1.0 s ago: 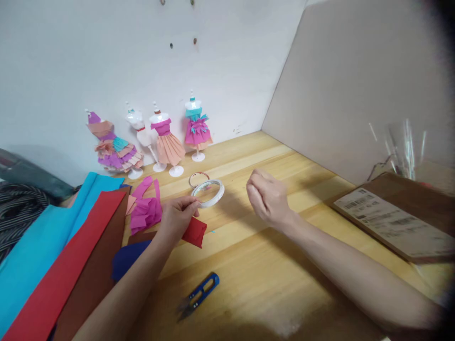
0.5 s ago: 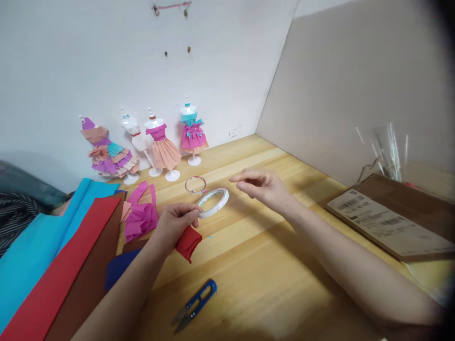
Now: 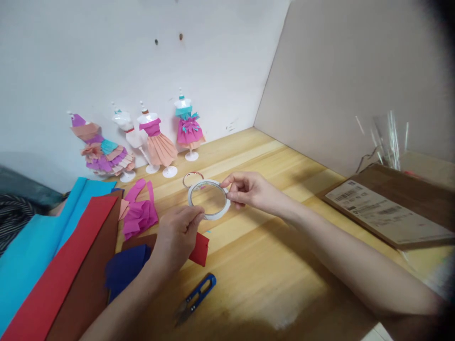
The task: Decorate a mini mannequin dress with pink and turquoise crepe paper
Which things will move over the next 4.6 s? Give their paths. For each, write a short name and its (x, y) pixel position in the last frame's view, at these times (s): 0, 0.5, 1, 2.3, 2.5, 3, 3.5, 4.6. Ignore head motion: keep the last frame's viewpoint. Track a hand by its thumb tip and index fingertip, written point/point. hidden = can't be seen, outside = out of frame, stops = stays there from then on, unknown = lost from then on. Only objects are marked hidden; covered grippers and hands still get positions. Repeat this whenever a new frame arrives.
white tape roll: (209, 200) (212, 203) (211, 203) (169, 166) (154, 169) (151, 171) (178, 182) (172, 180)
folded red crepe paper piece: (200, 249) (177, 243) (174, 252) (137, 250) (134, 229) (127, 239) (155, 235) (150, 241)
blue thread snips: (197, 297) (197, 297) (197, 297) (197, 297) (197, 297) (203, 265) (213, 211) (235, 206)
white tape strip: hidden hidden hidden (196, 197) (195, 199) (191, 207) (195, 216) (221, 253)
left hand: (200, 216)/(207, 215) (198, 211)/(197, 214) (195, 213)/(196, 212) (155, 201)/(157, 206) (142, 190)/(150, 202) (143, 198)/(144, 205) (169, 203)/(169, 211) (168, 202)/(165, 209)
right hand: (224, 198)/(223, 191) (232, 188)/(224, 180) (230, 188)/(214, 180) (207, 211)/(208, 217) (215, 216)/(210, 202) (208, 273)/(204, 277) (202, 223)/(210, 225) (229, 212)/(230, 207)

